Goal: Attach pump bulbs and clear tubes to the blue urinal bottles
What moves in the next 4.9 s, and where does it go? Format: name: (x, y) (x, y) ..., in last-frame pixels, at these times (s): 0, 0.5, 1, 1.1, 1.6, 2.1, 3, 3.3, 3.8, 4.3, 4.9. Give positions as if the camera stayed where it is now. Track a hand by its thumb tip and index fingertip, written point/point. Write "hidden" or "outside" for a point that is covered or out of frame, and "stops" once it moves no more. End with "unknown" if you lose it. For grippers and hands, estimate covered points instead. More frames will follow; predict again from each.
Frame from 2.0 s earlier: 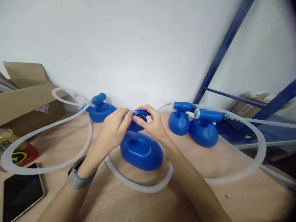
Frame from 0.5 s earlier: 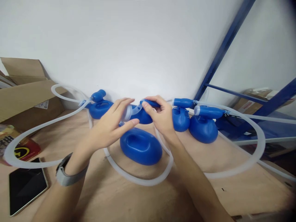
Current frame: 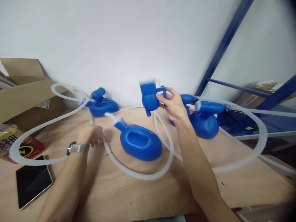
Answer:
blue pump bulb with handle: (149, 97) (151, 92) (156, 89) (155, 89) (152, 91) (164, 104) (168, 104) (172, 101) (172, 104) stops
clear corrugated tube: (144, 177) (143, 186) (140, 177) (141, 177) (140, 173) (141, 182) (177, 186) (169, 190) (159, 194) (158, 194) (176, 190)
translucent plastic cap: (148, 81) (158, 74) (168, 71) (168, 72) (169, 79) (183, 96) (191, 97) (195, 95) (195, 98) stops
small metal hose clamp: (109, 154) (110, 149) (111, 145) (112, 144) (108, 141) (114, 148) (117, 155) (111, 145) (111, 144) (112, 146) (112, 158)
left hand: (110, 144)/(102, 140) (116, 125)/(115, 117) (134, 110)/(135, 104) (133, 109)/(135, 103) (131, 106)/(132, 104) (139, 113)/(142, 115) (140, 108)/(139, 111) (140, 113)/(139, 117) (143, 116)/(140, 123) (143, 115)/(141, 122) (145, 114)/(139, 126)
right hand: (156, 94)/(161, 88) (155, 89)/(152, 90) (160, 85)/(157, 89) (158, 86)/(155, 89) (154, 98)/(163, 77) (167, 110)/(170, 90) (173, 112)/(178, 92) (178, 109)/(184, 90) (178, 114)/(183, 94) stops

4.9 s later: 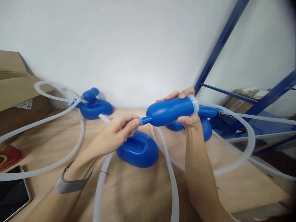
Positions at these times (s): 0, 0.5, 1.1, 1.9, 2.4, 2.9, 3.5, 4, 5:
blue pump bulb with handle: (170, 111) (169, 115) (167, 107) (193, 102) (193, 100) (195, 102) (170, 112) (164, 111) (166, 103)
clear corrugated tube: (175, 204) (173, 204) (166, 211) (119, 202) (126, 195) (126, 185) (153, 217) (146, 218) (122, 210)
translucent plastic cap: (195, 104) (193, 108) (188, 102) (220, 98) (218, 98) (224, 100) (193, 105) (188, 106) (192, 102)
small metal hose clamp: (105, 173) (104, 177) hidden hidden hidden hidden hidden (132, 122) (131, 109)
left hand: (143, 119)/(135, 132) (146, 120)/(138, 134) (135, 113)/(136, 113) (120, 129)/(124, 119) (126, 128)/(122, 123) (126, 123)/(124, 118) (139, 131)/(139, 116) (141, 127)/(136, 111) (136, 111)/(141, 119)
right hand: (176, 121)/(182, 100) (172, 127)/(177, 102) (171, 116)/(176, 94) (201, 108)/(205, 88) (200, 104)/(207, 85) (199, 111)/(208, 91) (175, 125)/(176, 97) (169, 125)/(175, 98) (169, 118)/(181, 94)

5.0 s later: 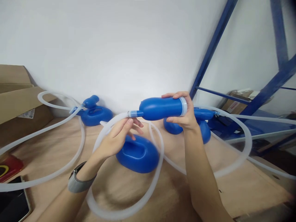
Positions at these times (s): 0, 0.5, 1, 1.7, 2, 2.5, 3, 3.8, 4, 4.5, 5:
blue pump bulb with handle: (161, 108) (160, 110) (158, 117) (159, 114) (158, 114) (157, 112) (156, 113) (155, 115) (158, 113) (138, 111) (134, 130)
clear corrugated tube: (123, 214) (125, 212) (126, 214) (126, 209) (126, 206) (126, 202) (126, 201) (127, 198) (124, 215) (161, 218) (195, 218)
translucent plastic cap: (184, 106) (182, 109) (178, 116) (181, 113) (179, 114) (178, 113) (176, 113) (175, 117) (178, 110) (147, 100) (139, 119)
small metal hose clamp: (129, 115) (130, 116) (137, 124) (138, 122) (137, 122) (134, 119) (134, 119) (133, 120) (135, 120) (124, 123) hidden
left hand: (133, 116)/(139, 124) (138, 119)/(134, 132) (144, 129)/(135, 137) (141, 125)/(136, 136) (138, 125)/(132, 135) (136, 124)/(130, 131) (137, 121)/(131, 131) (133, 120)/(130, 133) (132, 119)/(128, 126) (134, 122)/(127, 131) (133, 138)/(116, 153)
right hand: (165, 122)/(174, 99) (162, 123)/(172, 105) (163, 128)/(171, 114) (163, 128)/(172, 112) (163, 127)/(170, 112) (161, 126)/(169, 111) (161, 127)/(168, 112) (160, 131)/(167, 118) (163, 121)/(167, 105) (144, 107)/(151, 91) (139, 145)/(141, 143)

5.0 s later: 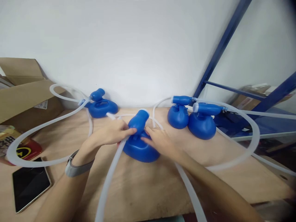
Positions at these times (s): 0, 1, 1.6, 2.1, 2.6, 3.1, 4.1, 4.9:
blue urinal bottle: (141, 148) (141, 109) stops
blue pump bulb with handle: (139, 122) (141, 95) stops
clear corrugated tube: (194, 200) (135, 132) (125, 128) (133, 107) (168, 134) stops
blue urinal bottle: (103, 109) (103, 109) (98, 115) (118, 123) (122, 130) (125, 135) (126, 130) (131, 126)
blue pump bulb with handle: (98, 94) (98, 94) (105, 102) (111, 109) (120, 112) (125, 114) (123, 112) (128, 112)
clear corrugated tube: (12, 157) (35, 168) (140, 171) (59, 205) (71, 203) (81, 201) (131, 196) (135, 179)
left hand: (138, 129)/(122, 142) (79, 119)/(69, 117) (123, 131)/(117, 134) (125, 147)/(115, 151) unknown
right hand: (143, 137)/(145, 135) (141, 102)/(143, 104) (125, 130)/(125, 124) (147, 106)/(143, 104) (139, 128)/(133, 113) (119, 128)/(129, 110) (128, 119)/(127, 107) (123, 136)/(133, 99)

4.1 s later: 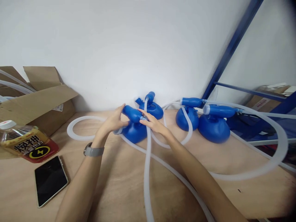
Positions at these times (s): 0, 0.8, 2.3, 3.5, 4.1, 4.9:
blue urinal bottle: (136, 131) (143, 127) (133, 133) (122, 119) (120, 122) (124, 128)
blue pump bulb with handle: (132, 114) (138, 114) (148, 126) (154, 126) (150, 118) (127, 111)
clear corrugated tube: (148, 197) (159, 185) (184, 192) (198, 191) (195, 193) (185, 191)
translucent plastic cap: hidden hidden (138, 121) (142, 120) (142, 129) (142, 129)
left hand: (129, 122)/(125, 103) (141, 108)/(142, 104) (137, 114)/(137, 114) (147, 125)/(136, 129) (137, 117)/(137, 121) (129, 103)/(125, 94)
right hand: (138, 121)/(136, 109) (136, 137)/(146, 101) (152, 136)/(140, 116) (156, 136)/(143, 113) (150, 131)/(146, 108) (149, 110)/(149, 118)

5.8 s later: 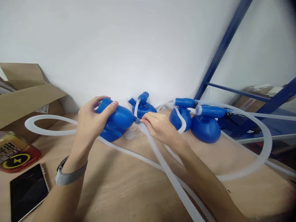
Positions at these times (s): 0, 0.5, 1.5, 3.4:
clear corrugated tube: (184, 199) (175, 201) (175, 203) hidden
left hand: (117, 101)/(112, 101) (115, 99)/(115, 105) (112, 96)/(114, 105) (117, 99)/(114, 101)
right hand: (141, 119)/(143, 125) (141, 124)/(145, 129) (135, 117)/(142, 127) unknown

